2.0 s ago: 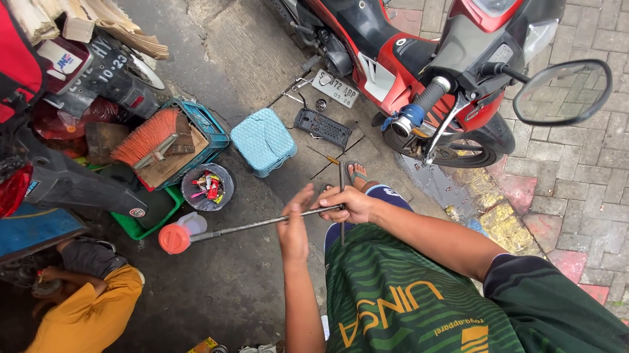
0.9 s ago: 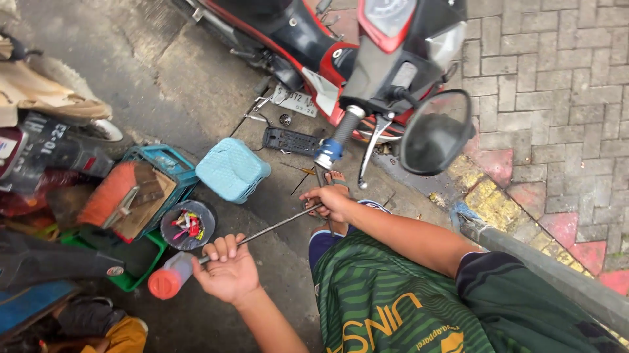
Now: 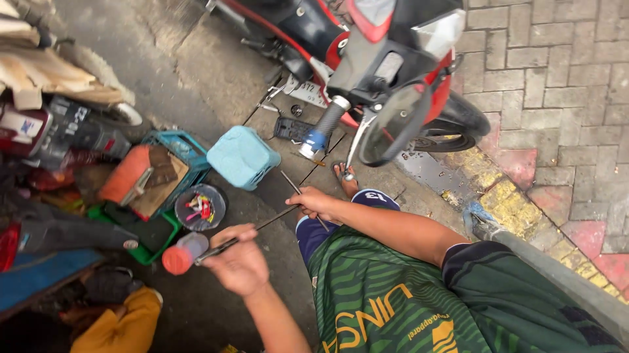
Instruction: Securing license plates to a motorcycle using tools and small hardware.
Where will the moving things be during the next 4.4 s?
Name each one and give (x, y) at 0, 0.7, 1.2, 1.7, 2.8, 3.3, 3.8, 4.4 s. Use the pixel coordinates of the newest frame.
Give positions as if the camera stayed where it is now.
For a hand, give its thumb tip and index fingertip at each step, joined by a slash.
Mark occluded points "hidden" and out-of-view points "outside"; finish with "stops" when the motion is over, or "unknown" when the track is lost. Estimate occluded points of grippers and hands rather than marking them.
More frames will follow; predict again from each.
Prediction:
T-handle socket wrench: (255, 228) (278, 211) (269, 177) (245, 170) (227, 170) stops
left hand: (200, 264)/(234, 237) (212, 223)/(220, 215) (216, 180)/(223, 175) (218, 180)/(219, 182) (246, 141)/(233, 132) (293, 120)/(289, 113) (295, 101)/(293, 102) (287, 110)/(287, 103)
right hand: (287, 201)/(294, 201) (297, 180)/(307, 179) (278, 147)/(283, 146) (243, 143)/(243, 130) (274, 146)/(274, 138) (297, 114)/(298, 109) (296, 116)/(295, 103) (287, 119)/(283, 105)

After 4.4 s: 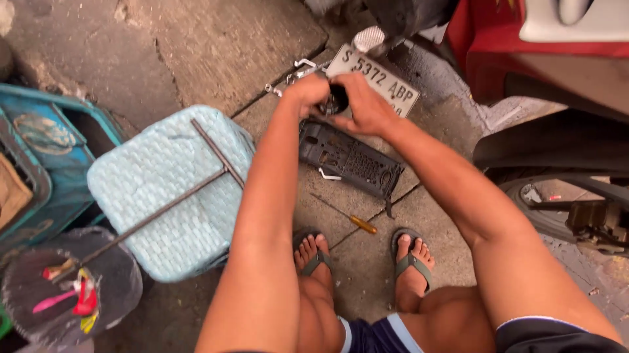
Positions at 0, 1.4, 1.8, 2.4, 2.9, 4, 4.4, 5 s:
small black cup of screws: (333, 99) (281, 84) (289, 80) (295, 88) (303, 94) (299, 93) (299, 95) (305, 99)
left hand: (332, 97)/(332, 85) (283, 83)/(286, 64) (284, 82)/(287, 66) (289, 90)/(297, 76) (302, 96)/(304, 82) (294, 100)/(301, 83) (290, 98)/(299, 84) (301, 101)/(302, 85)
right hand: (330, 118)/(332, 78) (318, 87)/(315, 80) (317, 88)/(314, 82) (316, 90)/(316, 87) (314, 98)/(312, 93) (310, 93)/(316, 86) (311, 81)/(315, 79) (314, 99)/(315, 100)

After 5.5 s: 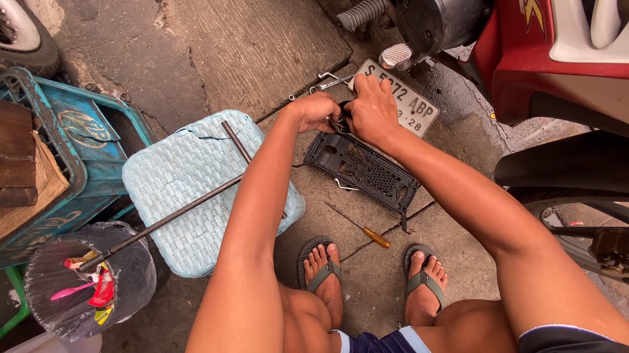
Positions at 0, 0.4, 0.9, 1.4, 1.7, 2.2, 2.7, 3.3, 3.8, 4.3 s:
small black cup of screws: (341, 117) (340, 118) (339, 113) (333, 119) (356, 120) (381, 138) (371, 133) stops
left hand: (337, 115)/(342, 109) (338, 119)/(345, 110) (329, 116)/(338, 110) (326, 109)/(325, 113) (351, 113)/(348, 117) (368, 123)/(360, 116) (359, 122)/(355, 118) (363, 122)/(358, 118) (365, 121)/(358, 117) (359, 123)/(353, 118)
right hand: (343, 112)/(352, 116) (341, 108)/(353, 116) (345, 115)/(347, 109) (396, 117)/(382, 119) (374, 124)/(385, 132) (386, 141)/(393, 147) (406, 134)/(417, 130) (406, 128)/(412, 129) stops

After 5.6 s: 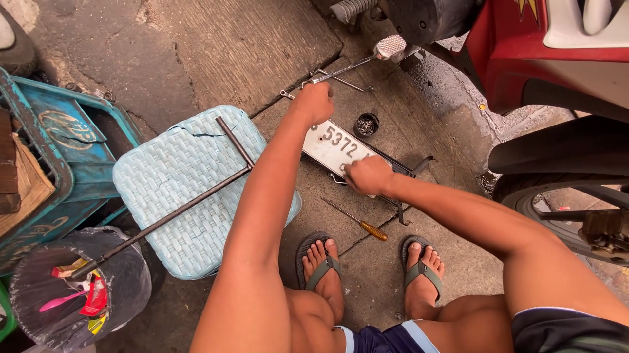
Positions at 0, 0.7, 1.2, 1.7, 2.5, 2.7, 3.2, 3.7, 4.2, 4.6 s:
white license plate: (340, 149) (388, 180) stops
small metal bolt with nut: hidden (367, 65) (332, 72) (334, 86) (353, 98) (355, 99) (344, 96) (339, 97) stops
left hand: (331, 102)/(333, 100) (323, 54)/(327, 50) (291, 94)/(338, 100) (319, 84)/(327, 100) (349, 107)/(347, 95) (354, 110)/(352, 97) (336, 107)/(330, 92) stops
right hand: (347, 178)/(352, 174) (369, 62)/(349, 43) (334, 76)/(309, 55) (388, 56)/(374, 62) (360, 97)/(368, 66) (365, 100)/(383, 67) (356, 99)/(366, 62) (348, 102)/(354, 57) (350, 93)/(353, 57) (350, 92)/(356, 54)

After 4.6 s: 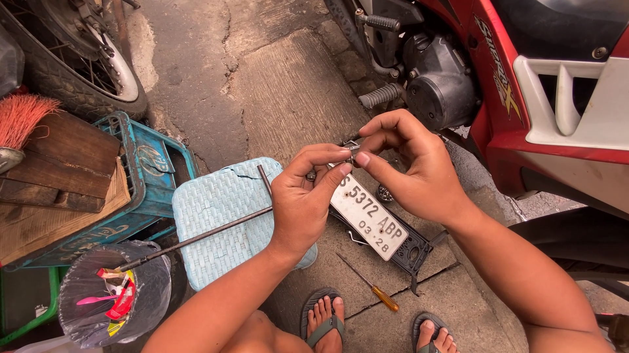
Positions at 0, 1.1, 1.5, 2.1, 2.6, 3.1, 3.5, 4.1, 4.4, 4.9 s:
right hand: (358, 157)/(364, 134) (358, 155)/(362, 134) (356, 159)/(359, 133) (359, 156)/(362, 134) (357, 158)/(364, 132) (360, 157)/(370, 132) (355, 166)/(368, 125) (363, 158)/(372, 118) (361, 153)/(364, 126) (360, 156)/(366, 123)

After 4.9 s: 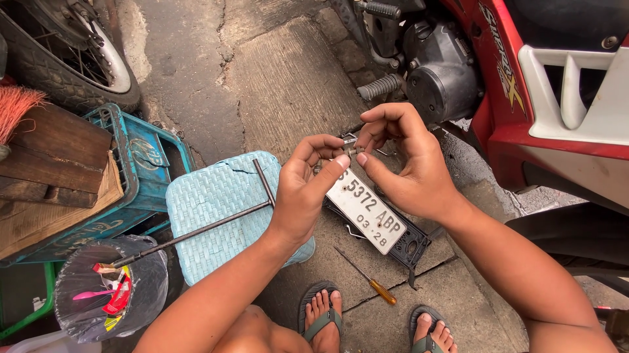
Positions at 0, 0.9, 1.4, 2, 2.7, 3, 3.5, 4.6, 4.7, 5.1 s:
left hand: (343, 159)/(340, 143) (343, 158)/(345, 149) (334, 149)/(342, 163) (338, 154)/(344, 162) (335, 155)/(347, 152) (334, 148)/(345, 167) (343, 156)/(343, 143) (332, 149)/(350, 158) (335, 153)/(349, 146) (332, 151)/(351, 155)
right hand: (359, 153)/(365, 118) (358, 157)/(365, 118) stops

